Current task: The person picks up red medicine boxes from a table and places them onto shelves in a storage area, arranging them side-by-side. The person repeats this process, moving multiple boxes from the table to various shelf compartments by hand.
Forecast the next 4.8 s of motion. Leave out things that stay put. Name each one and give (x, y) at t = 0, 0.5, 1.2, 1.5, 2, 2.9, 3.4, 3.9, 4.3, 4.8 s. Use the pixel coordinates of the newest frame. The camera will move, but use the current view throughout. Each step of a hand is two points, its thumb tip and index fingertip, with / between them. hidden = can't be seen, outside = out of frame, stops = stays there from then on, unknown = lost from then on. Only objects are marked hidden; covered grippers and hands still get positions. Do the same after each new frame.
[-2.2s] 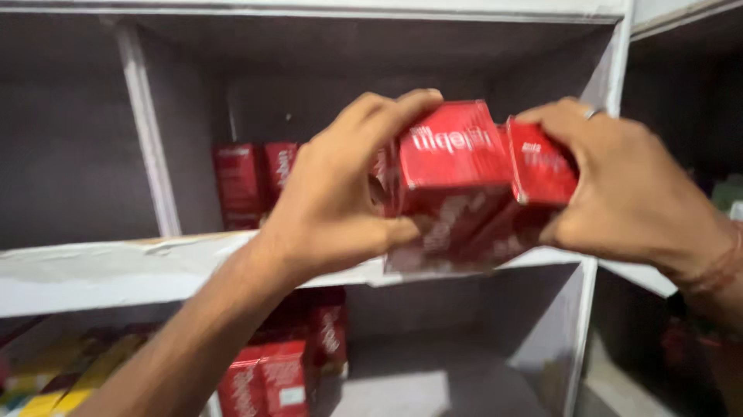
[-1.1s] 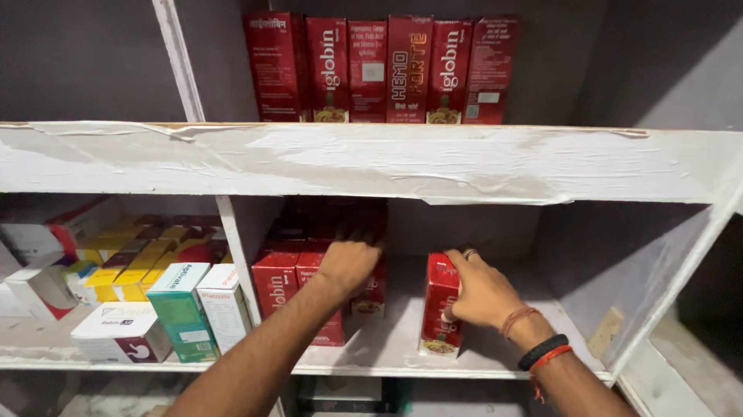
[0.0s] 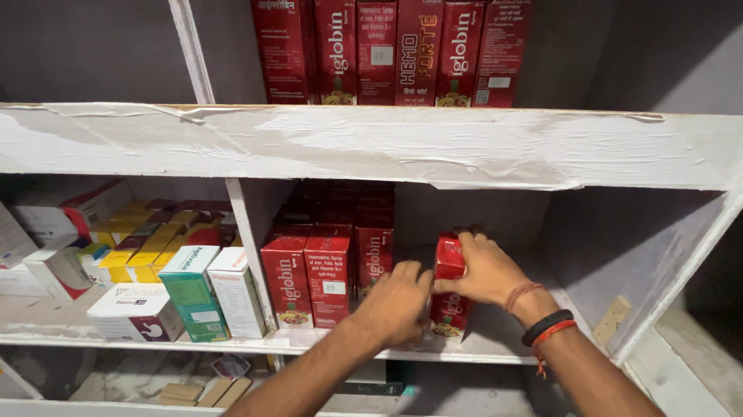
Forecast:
red Iglobin syrup box: (449, 290) (379, 283) (396, 284) stops
left hand: (421, 327)/(424, 280) (365, 366)/(362, 317) outside outside unknown
right hand: (437, 293)/(454, 237) (379, 294)/(382, 233) (247, 410)/(261, 389) outside unknown

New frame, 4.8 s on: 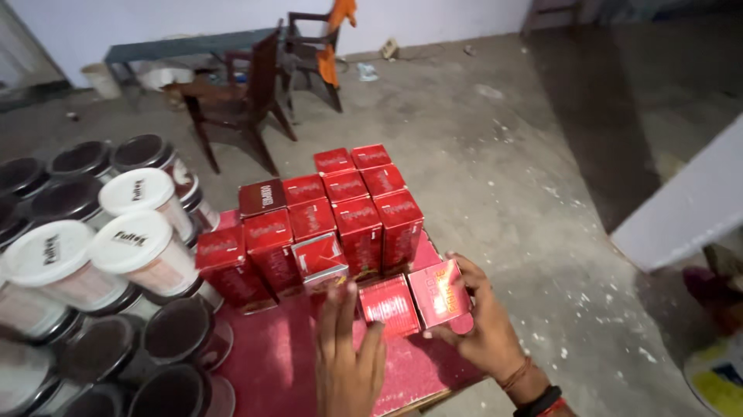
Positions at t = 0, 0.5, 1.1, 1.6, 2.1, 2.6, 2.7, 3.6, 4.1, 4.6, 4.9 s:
red Iglobin syrup box: (388, 308) (379, 314) (401, 345) outside outside hidden hidden hidden hidden hidden hidden
maroon Hemo Forte box: (441, 295) (434, 305) (472, 362) outside hidden hidden hidden hidden hidden hidden hidden
left hand: (387, 339)/(377, 311) (388, 348)/(357, 283) (416, 380)/(407, 324) outside outside unknown
right hand: (429, 331)/(456, 281) (418, 337)/(440, 270) (442, 387)/(506, 318) outside unknown

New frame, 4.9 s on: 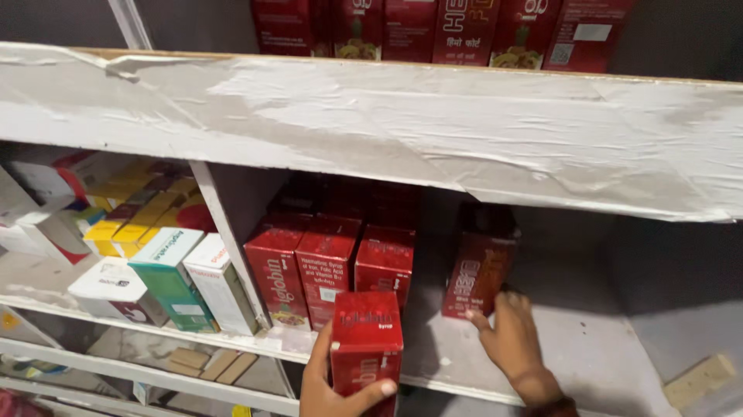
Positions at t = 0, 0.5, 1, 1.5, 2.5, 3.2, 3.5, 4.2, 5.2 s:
red Iglobin syrup box: (367, 347) (356, 344) (456, 357) (450, 233) hidden hidden hidden hidden hidden
maroon Hemo Forte box: (479, 264) (446, 218) (439, 224) hidden hidden hidden hidden hidden hidden
left hand: (388, 380)/(350, 307) (377, 376)/(345, 304) (471, 400)/(425, 299) (372, 366)/(370, 344) outside unknown
right hand: (466, 313)/(486, 295) (447, 253)/(452, 246) (445, 369)/(455, 333) (446, 269)/(454, 254) outside unknown

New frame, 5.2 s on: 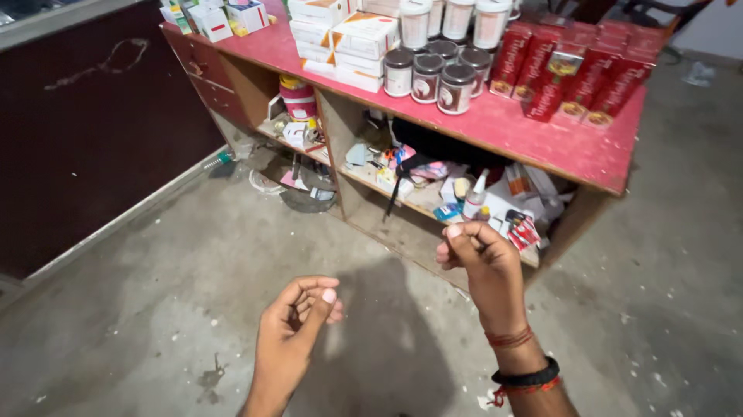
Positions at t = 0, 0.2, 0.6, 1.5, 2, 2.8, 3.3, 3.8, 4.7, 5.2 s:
red Iglobin syrup box: (555, 83) (555, 83) (555, 83) (611, 101) (621, 111) (608, 101) (577, 114) (575, 107) (592, 134) (613, 253)
red Iglobin syrup box: (589, 79) (589, 79) (589, 79) (589, 79) (589, 79) (589, 79) (631, 58) (601, 72) (599, 199) (602, 332)
left hand: (328, 297)/(333, 284) (354, 237)/(357, 230) (412, 166)/(418, 163) (559, 148)/(559, 114) (582, 151)/(586, 135) (589, 152)/(595, 123) (566, 164)/(564, 138) (561, 157)/(562, 130) (592, 181)/(624, 181) (615, 300)/(654, 316)
right hand: (454, 234)/(446, 235) (461, 180)/(454, 185) (513, 144)/(505, 154) (579, 136)/(616, 122) (640, 124)/(647, 136) (662, 124)/(655, 132) (609, 163)/(641, 130) (588, 154)/(635, 142) (590, 247)/(601, 266) (593, 366)/(613, 396)

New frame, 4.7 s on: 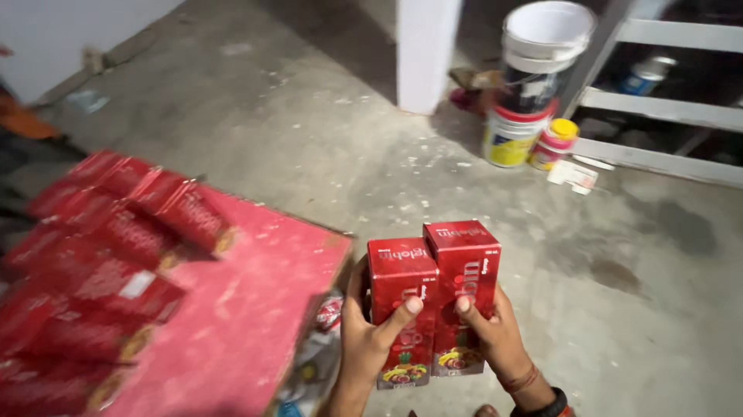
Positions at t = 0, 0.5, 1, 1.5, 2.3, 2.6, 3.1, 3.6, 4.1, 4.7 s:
red Iglobin syrup box: (402, 310) (727, 336) outside outside outside outside outside outside outside outside
red Iglobin syrup box: (461, 297) (602, 332) outside outside outside outside outside outside outside outside
left hand: (417, 295)/(388, 248) (613, 309)/(576, 265) outside outside outside outside outside outside outside outside
right hand: (460, 294)/(458, 278) (631, 325)/(620, 303) outside outside outside outside outside outside outside outside

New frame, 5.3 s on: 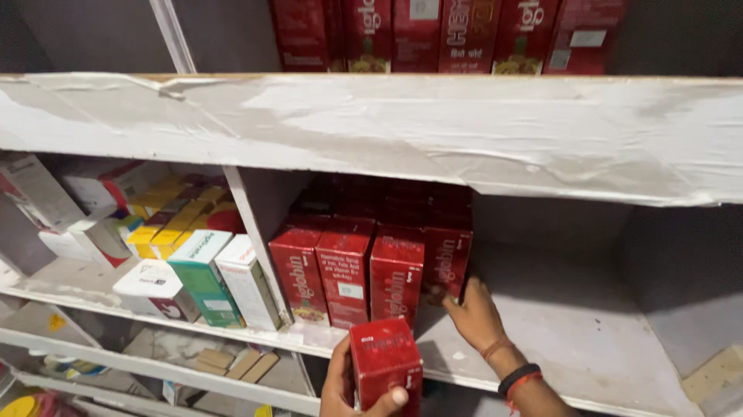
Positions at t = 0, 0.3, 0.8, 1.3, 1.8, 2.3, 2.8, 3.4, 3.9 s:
red Iglobin syrup box: (385, 368) (417, 363) (447, 291) (458, 300) (458, 300) hidden hidden hidden hidden
left hand: (402, 390)/(369, 330) (431, 389)/(389, 318) (389, 359)/(370, 320) (382, 391)/(381, 372) outside outside unknown
right hand: (444, 293)/(459, 274) (425, 358)/(435, 325) (442, 317)/(458, 301) (456, 343)/(467, 328) (413, 401)/(401, 411) outside outside unknown

